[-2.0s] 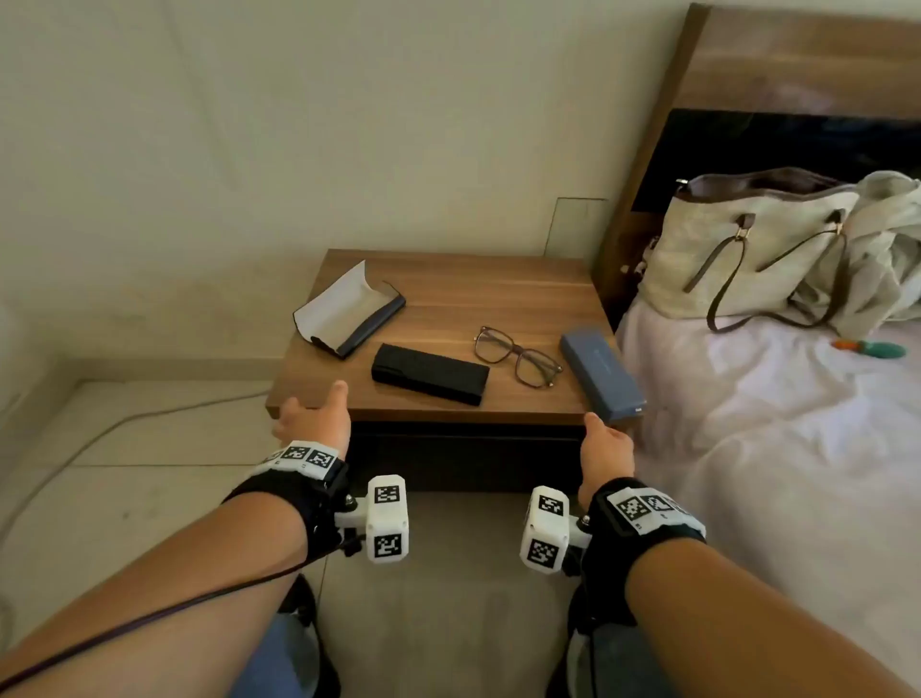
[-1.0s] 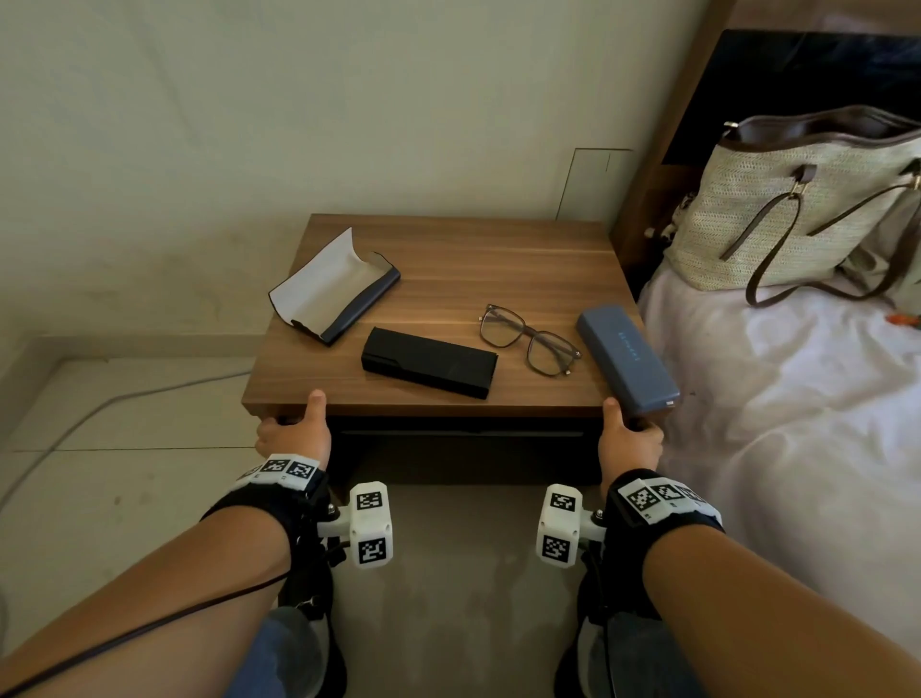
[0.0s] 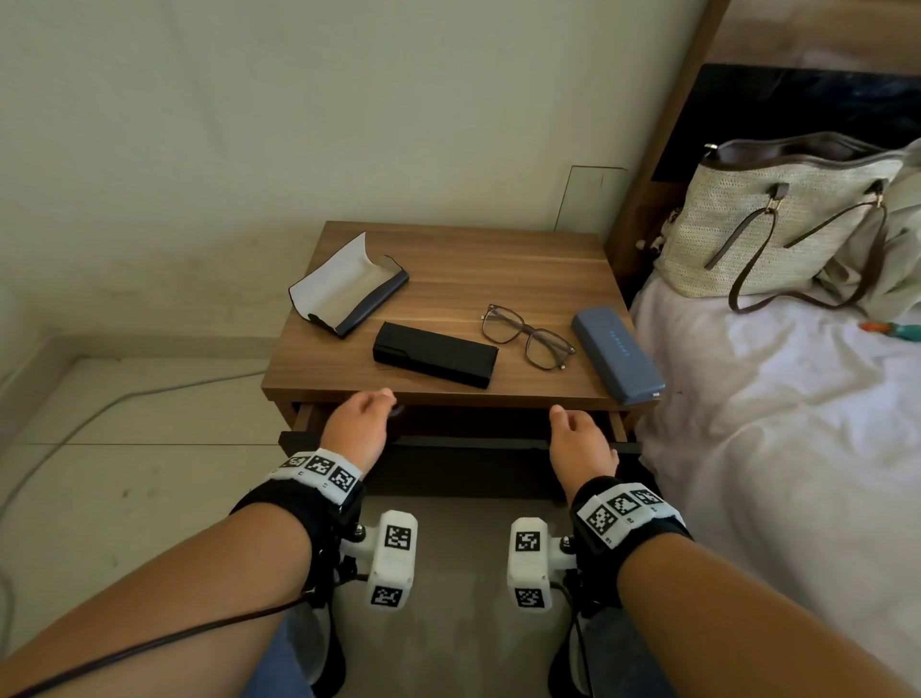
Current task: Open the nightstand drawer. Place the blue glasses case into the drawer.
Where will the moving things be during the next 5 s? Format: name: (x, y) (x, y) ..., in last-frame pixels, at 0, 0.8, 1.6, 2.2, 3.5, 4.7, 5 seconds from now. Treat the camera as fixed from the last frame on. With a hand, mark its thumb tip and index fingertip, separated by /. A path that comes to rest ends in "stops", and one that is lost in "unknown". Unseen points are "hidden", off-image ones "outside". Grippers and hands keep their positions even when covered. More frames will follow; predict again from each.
wooden nightstand drawer with black front: (460, 455) (465, 467) (463, 492) (463, 501) (473, 496) stops
blue glasses case: (617, 354) (617, 354) (617, 354) (617, 354) (617, 352) (629, 370) (630, 397)
left hand: (384, 389)/(393, 401) (404, 423)/(408, 444) (411, 468)/(400, 492) (416, 487)/(405, 506) (488, 394)/(489, 401) (503, 408)/(507, 413) (503, 417)/(505, 420)
right hand: (563, 407)/(557, 416) (530, 452)/(536, 453) (546, 507)/(550, 515) (544, 524)/(554, 548) (603, 393)/(666, 374) (629, 367)/(668, 378) (662, 369)/(676, 389)

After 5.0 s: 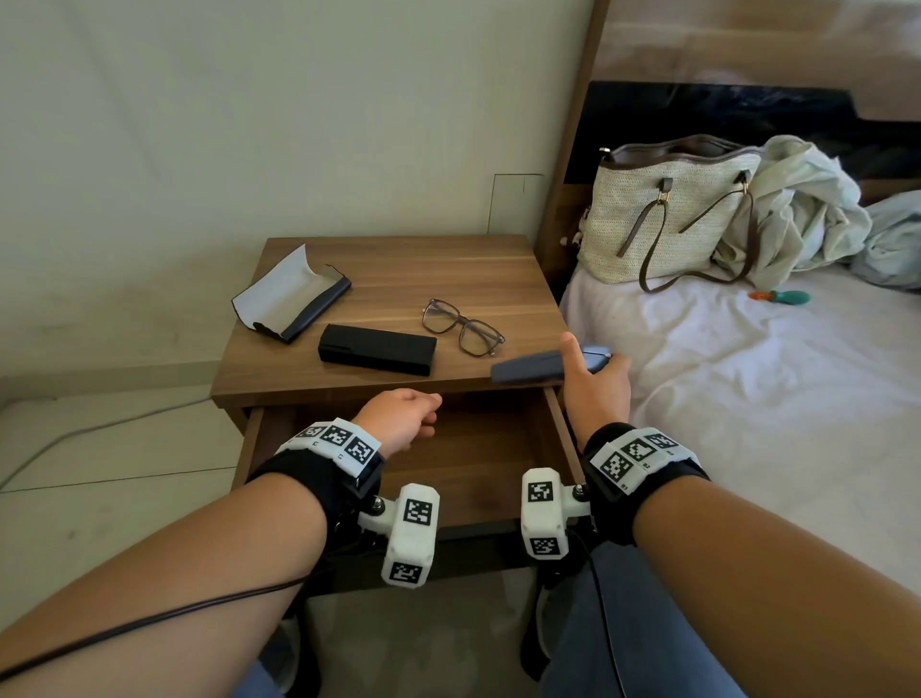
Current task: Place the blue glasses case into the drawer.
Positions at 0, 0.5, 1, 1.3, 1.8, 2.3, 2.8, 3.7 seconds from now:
blue glasses case: (550, 366) (475, 413) (453, 447) (451, 439) (459, 424) (459, 427) (458, 422) (450, 412)
left hand: (438, 392)/(443, 397) (428, 403)/(423, 420) (415, 436)/(408, 448) (414, 434)/(405, 439) (420, 427)/(418, 422) (427, 426)/(427, 431) (429, 419)/(426, 419) (397, 379)/(402, 386)
right hand: (569, 335)/(587, 354) (526, 368)/(525, 391) (487, 426)/(492, 437) (485, 435)/(488, 433) (495, 427)/(498, 431) (497, 421)/(498, 429) (495, 415)/(499, 423) (468, 367)/(463, 373)

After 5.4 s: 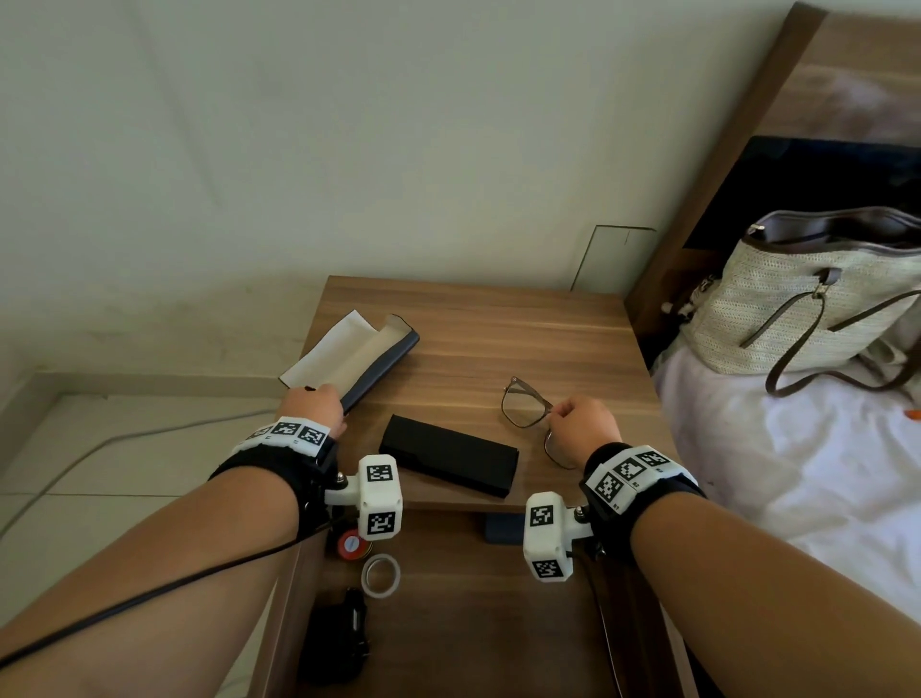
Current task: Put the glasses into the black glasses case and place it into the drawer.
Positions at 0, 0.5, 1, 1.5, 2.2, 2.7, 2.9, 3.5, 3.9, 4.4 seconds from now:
thin-framed eyeglasses: (543, 417) (560, 374) (568, 351) (503, 408) (474, 432) (479, 463) (476, 462) hidden hidden hidden
black glasses case with pale lining: (353, 361) (403, 352) (454, 424) (492, 460) (489, 459) (494, 468) (482, 472) (463, 488) (480, 539) (494, 598)
left hand: (343, 393)/(328, 405) (353, 362)/(337, 351) (395, 337)/(391, 361) (441, 351)/(471, 376) (433, 370)/(500, 401) (425, 378)/(483, 415) (422, 388)/(482, 420) (419, 408)/(488, 456) (462, 486)/(477, 500) (452, 559)/(446, 554)
right hand: (556, 414)/(548, 418) (569, 374)/(570, 370) (589, 345)/(587, 348) (524, 407)/(527, 414) (493, 438)/(500, 442) (551, 420)/(558, 467) (509, 446)/(508, 419) (451, 572)/(484, 436) (474, 629)/(503, 482) (515, 662)/(547, 574)

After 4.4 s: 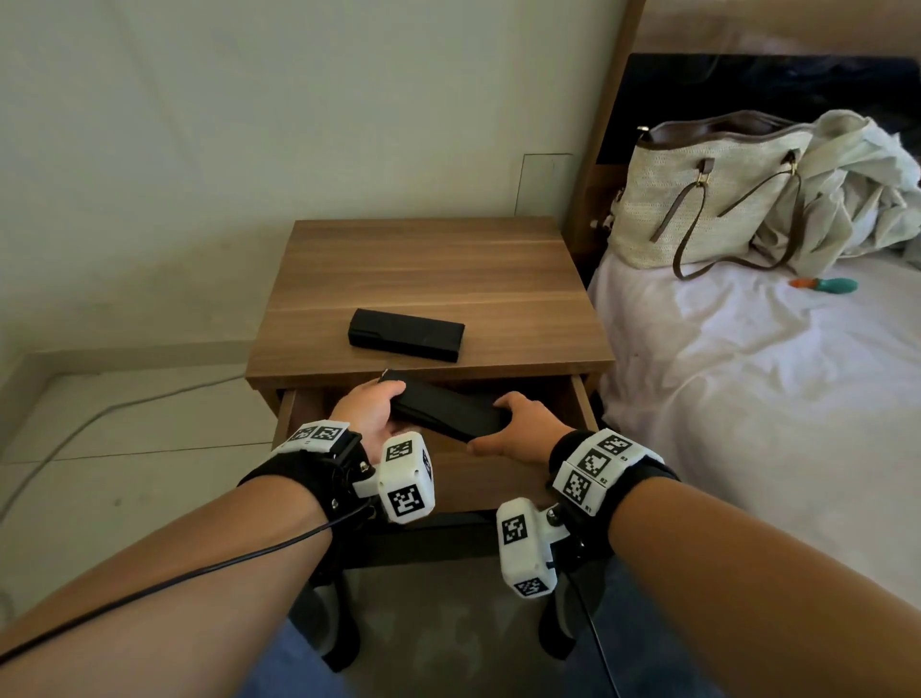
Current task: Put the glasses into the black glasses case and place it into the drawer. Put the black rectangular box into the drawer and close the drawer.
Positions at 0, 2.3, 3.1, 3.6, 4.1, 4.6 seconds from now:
black glasses case with pale lining: (443, 409) (480, 440) (471, 443) stops
black rectangular box: (406, 334) (406, 334) (406, 334) (410, 329) (441, 353) (468, 429)
left hand: (408, 385)/(404, 385) (434, 405)/(433, 415) (347, 317)/(351, 317) (353, 315)/(358, 320) (393, 337)/(384, 347) (425, 414)/(419, 428)
right hand: (463, 451)/(491, 406) (508, 397)/(511, 409) (464, 338)/(460, 341) (463, 337)/(462, 340) (498, 339)/(500, 350) (509, 402)/(520, 416)

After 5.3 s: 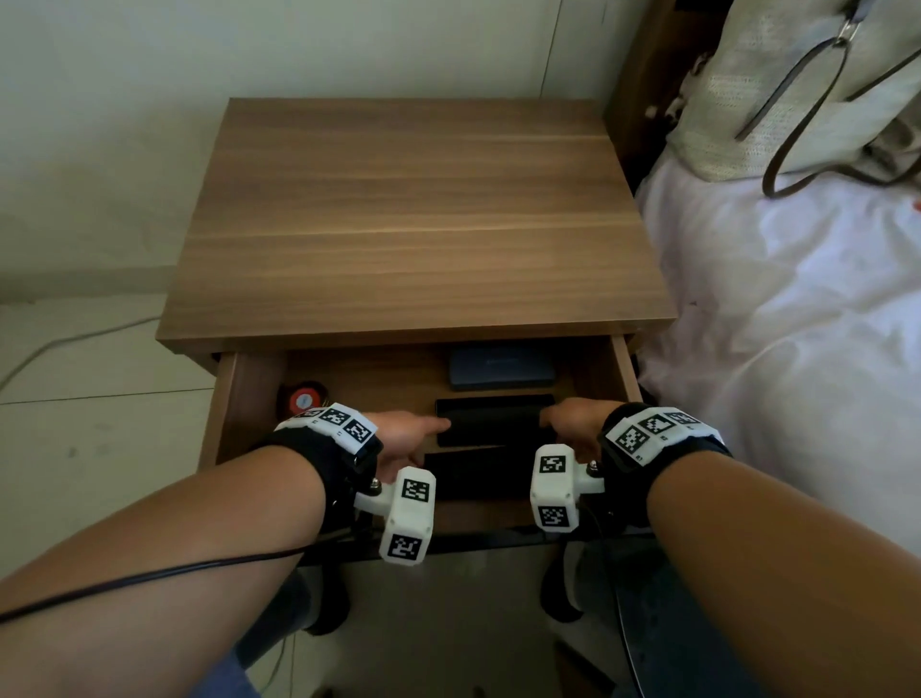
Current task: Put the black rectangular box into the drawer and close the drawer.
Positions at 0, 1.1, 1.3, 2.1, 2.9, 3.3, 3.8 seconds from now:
wooden nightstand drawer with black front: (429, 446) (429, 446) (429, 446) (431, 458) (436, 417) (437, 398) (432, 381)
black rectangular box: (482, 472) (482, 495) (482, 495) (482, 495) (482, 495) hidden hidden
left hand: (453, 421)/(425, 464) (432, 421)/(434, 452) (423, 450)/(432, 477) (421, 489)/(425, 531) (404, 397)/(383, 423) (387, 347)/(376, 383) (377, 321)/(391, 369)
right hand: (545, 432)/(540, 435) (539, 421)/(536, 438) (528, 452)/(529, 438) (494, 498)/(498, 540) (488, 401)/(492, 438) (484, 355)/(485, 399) (493, 318)/(478, 372)

